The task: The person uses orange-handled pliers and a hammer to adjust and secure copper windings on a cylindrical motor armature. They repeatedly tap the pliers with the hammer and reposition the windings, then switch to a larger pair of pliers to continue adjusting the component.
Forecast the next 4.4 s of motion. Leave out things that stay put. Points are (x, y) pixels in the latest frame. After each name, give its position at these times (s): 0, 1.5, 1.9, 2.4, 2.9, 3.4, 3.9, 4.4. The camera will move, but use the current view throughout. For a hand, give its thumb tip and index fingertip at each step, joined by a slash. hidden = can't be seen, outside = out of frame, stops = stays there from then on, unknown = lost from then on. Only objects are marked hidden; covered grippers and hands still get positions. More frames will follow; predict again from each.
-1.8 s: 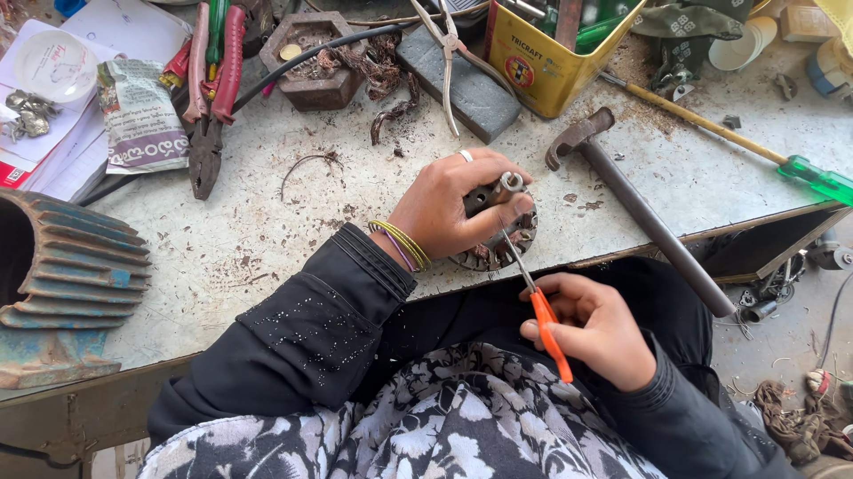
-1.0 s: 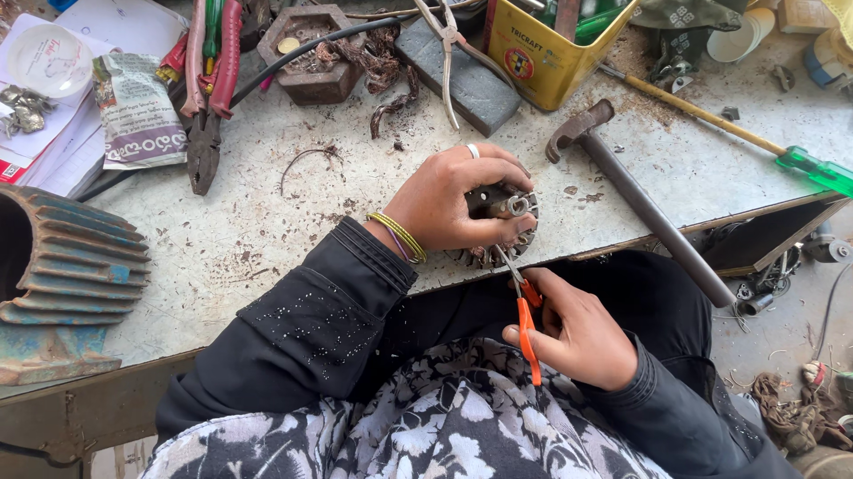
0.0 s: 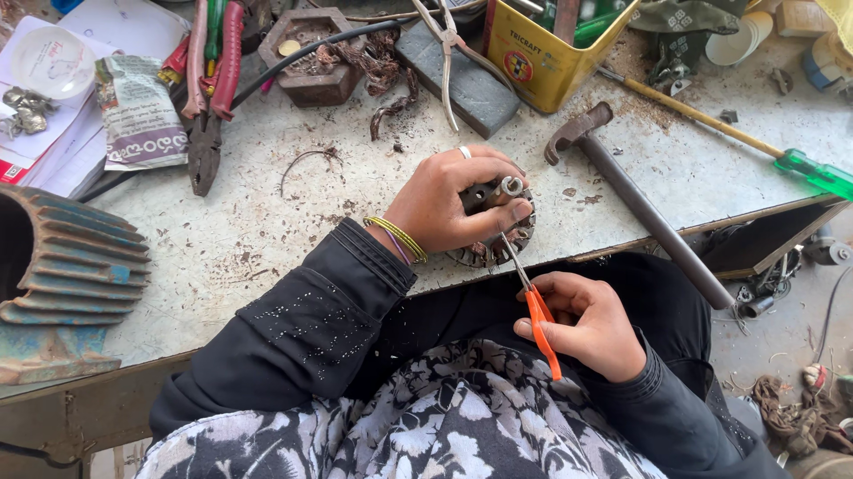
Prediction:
orange-handled scissors: (530, 294) (541, 291) (517, 284) (495, 279) (486, 271) (457, 252) (447, 237) (459, 252)
motor armature with copper windings: (490, 224) (495, 224) (500, 205) stops
left hand: (525, 212)/(517, 187) (529, 214)/(520, 185) (538, 209)/(534, 133) (541, 366)/(504, 296) (501, 314)/(481, 279) (468, 289)/(430, 241) (463, 245)/(431, 217) (485, 262)/(457, 242)
right hand: (522, 331)/(524, 299) (541, 329)/(539, 287) (507, 312)/(514, 278) (488, 293)/(496, 265) (495, 321)/(491, 262) (571, 315)/(594, 251) (656, 259)/(690, 212) (654, 253)/(663, 218)

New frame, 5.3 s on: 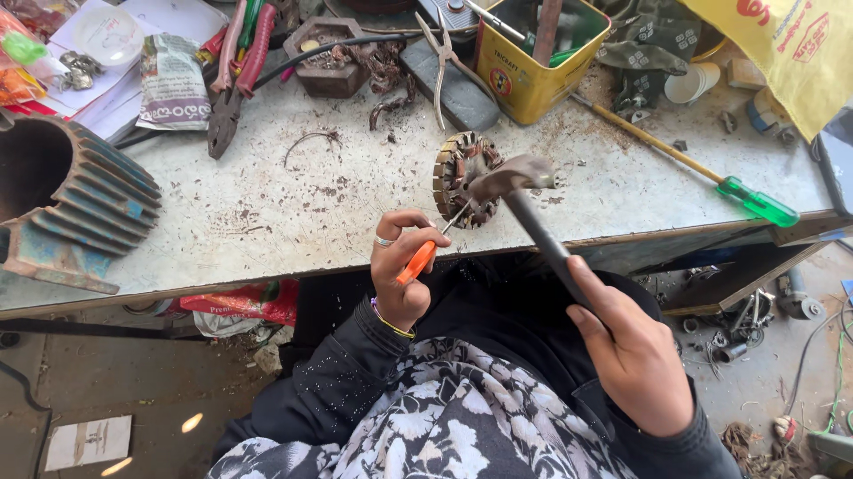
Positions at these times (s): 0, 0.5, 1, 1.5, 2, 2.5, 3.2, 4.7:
orange-handled scissors: (432, 243) (429, 239) (426, 239) (426, 236) (426, 237) (424, 237) (428, 234) (425, 227)
claw hammer: (546, 243) (555, 249) (581, 243) (596, 239) (559, 238) (512, 237) (553, 235) (545, 223)
left hand: (416, 295)/(444, 236) (406, 299)/(439, 235) (403, 294)/(435, 235) (416, 285)/(432, 234) (417, 285)/(431, 235) (423, 262)/(431, 228) (426, 268)/(433, 229) (421, 261)/(430, 226)
right hand: (575, 315)/(579, 257) (584, 324)/(593, 270) (592, 326)/(609, 279) (588, 319)/(606, 271) (566, 309)/(584, 256) (552, 313)/(549, 269) (584, 319)/(596, 266) (559, 296)/(572, 244)

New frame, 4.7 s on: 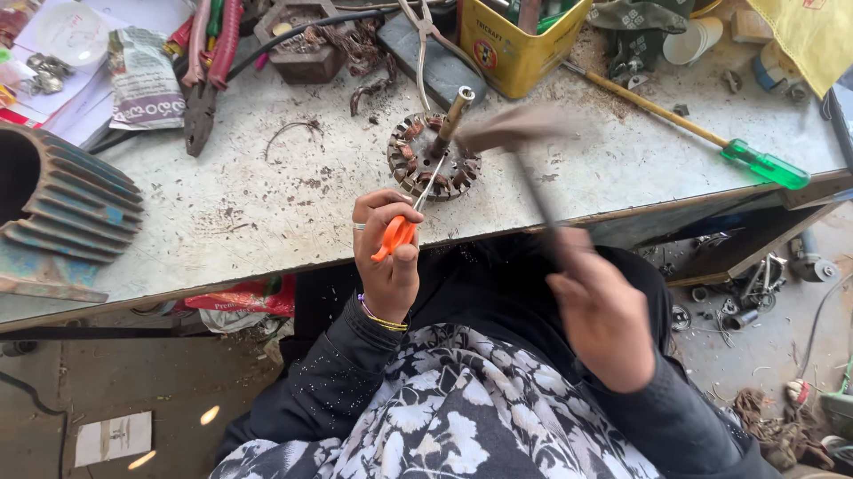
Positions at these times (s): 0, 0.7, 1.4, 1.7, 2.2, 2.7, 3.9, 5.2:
orange-handled scissors: (411, 216) (410, 214) (389, 206) (383, 205) (374, 202) (368, 202) (360, 194) (495, 271)
claw hammer: (538, 202) (504, 211) (514, 211) (514, 214) (498, 213) (472, 204) (558, 194) (555, 180)
left hand: (407, 251)/(418, 213) (419, 244)/(422, 213) (363, 209)/(399, 207) (371, 204)/(378, 204) (371, 204)/(364, 202) (373, 206)/(359, 208) (339, 193)/(346, 200) (504, 326)/(492, 276)
right hand: (555, 277)/(566, 223) (548, 286)/(546, 231) (537, 279)/(545, 232) (535, 281)/(544, 236) (522, 279)/(528, 232) (507, 270)/(503, 220) (576, 250)/(587, 207) (524, 280)/(500, 267)

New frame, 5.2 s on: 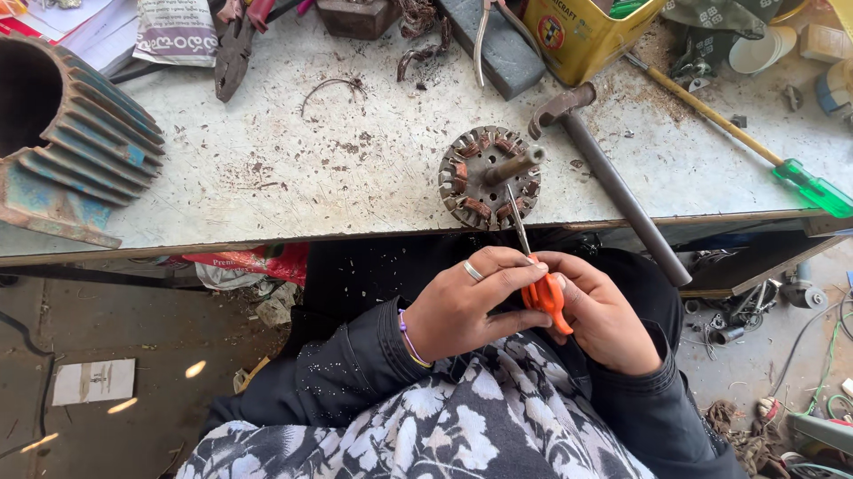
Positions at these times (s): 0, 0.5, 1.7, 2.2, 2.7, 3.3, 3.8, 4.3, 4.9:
orange-handled scissors: (532, 265) (522, 263) (543, 283) (671, 188) (632, 223) (583, 243) (578, 242) (574, 224) (547, 243)
left hand: (541, 323)/(539, 272) (495, 214)/(476, 164) (511, 207)/(516, 140) (510, 197)/(508, 138) (510, 189)/(511, 139) (507, 189)/(507, 140) (510, 187)/(504, 137) (505, 179)/(500, 140) (514, 188)/(498, 142)
right hand: (557, 277)/(530, 260) (529, 291)/(506, 266) (539, 319)/(523, 270) (669, 217)/(705, 189) (613, 267)/(623, 214) (581, 283)/(597, 226) (575, 286)/(589, 224) (573, 253)/(578, 195) (559, 277)/(557, 227)

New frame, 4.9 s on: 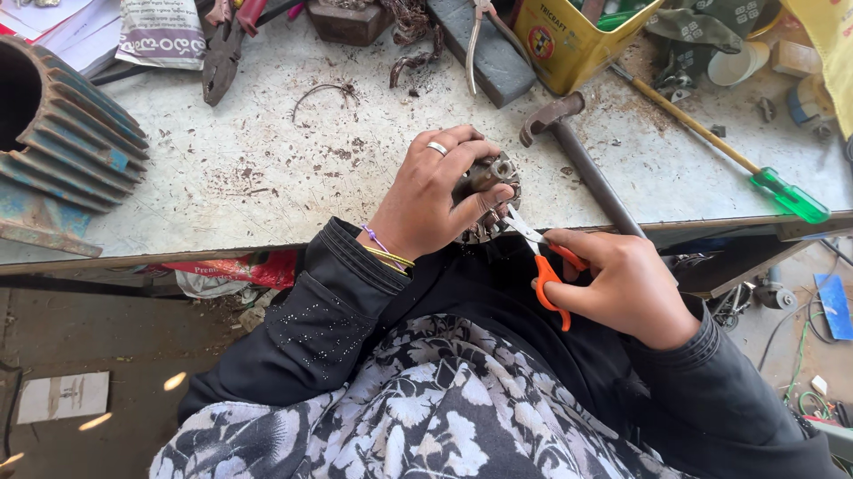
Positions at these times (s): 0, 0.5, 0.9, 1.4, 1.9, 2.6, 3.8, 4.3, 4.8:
orange-handled scissors: (540, 249) (553, 257) (538, 250) (527, 253) (516, 247) (532, 205) (529, 193) (540, 271) (531, 251)
motor armature with copper windings: (480, 193) (481, 196) (480, 191) (479, 189) (476, 188) (465, 173) (462, 174) (470, 183) (473, 182)
left hand: (507, 195)/(491, 149) (506, 196)/(494, 155) (502, 186)/(490, 146) (503, 188)/(485, 144) (494, 183)/(486, 144) (466, 138)/(472, 133) (483, 154)/(461, 100) (491, 156)/(479, 143) (499, 170)/(470, 128)
right hand: (552, 282)/(549, 233) (561, 282)/(539, 254) (538, 282)/(522, 253) (527, 295)/(535, 239) (518, 281)/(526, 230) (536, 236)/(541, 194) (541, 223)/(545, 177) (533, 318)/(545, 251) (522, 303)/(539, 239)

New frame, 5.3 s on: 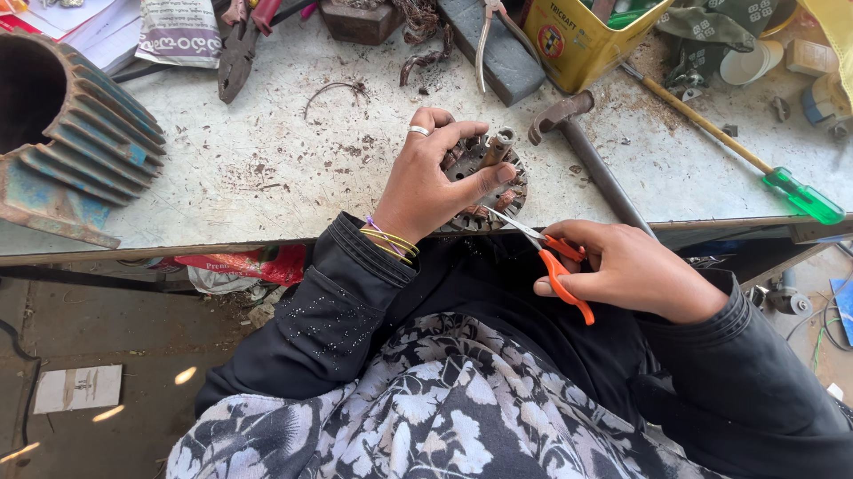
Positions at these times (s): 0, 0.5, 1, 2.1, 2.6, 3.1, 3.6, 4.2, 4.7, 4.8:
orange-handled scissors: (544, 249) (543, 244) (533, 232) (539, 180) (540, 208) (567, 200) (553, 202) (547, 200) (544, 219) (544, 224)
motor armature with copper windings: (482, 181) (483, 181) (478, 181) (468, 170) (473, 177) stops
left hand: (513, 180)/(481, 130) (513, 184)/(493, 136) (510, 179)/(498, 135) (481, 120)/(475, 155) (498, 151)/(491, 131) (498, 154)/(491, 131) (500, 155)/(491, 131) (510, 166)/(493, 133) stops
right hand: (532, 289)/(541, 241) (534, 288)/(549, 232) (537, 272)/(543, 222) (569, 173)/(542, 152) (552, 236)/(556, 184) (584, 235)/(589, 186) (568, 247)/(578, 190) (568, 245)/(573, 177) (563, 258)/(561, 213) (556, 261)/(554, 220)

